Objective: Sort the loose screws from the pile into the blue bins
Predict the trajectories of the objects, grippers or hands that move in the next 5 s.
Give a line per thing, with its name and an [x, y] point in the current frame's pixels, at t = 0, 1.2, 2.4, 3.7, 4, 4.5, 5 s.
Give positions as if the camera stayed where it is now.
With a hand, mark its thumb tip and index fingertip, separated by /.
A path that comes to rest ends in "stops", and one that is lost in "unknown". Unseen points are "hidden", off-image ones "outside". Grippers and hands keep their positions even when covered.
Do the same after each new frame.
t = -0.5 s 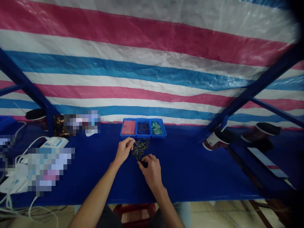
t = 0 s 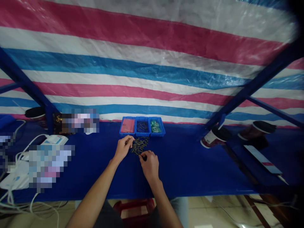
right hand: [141, 156]/[140, 157] [142, 142]/[140, 144] [141, 142]/[136, 141] [140, 143]/[138, 142] stops

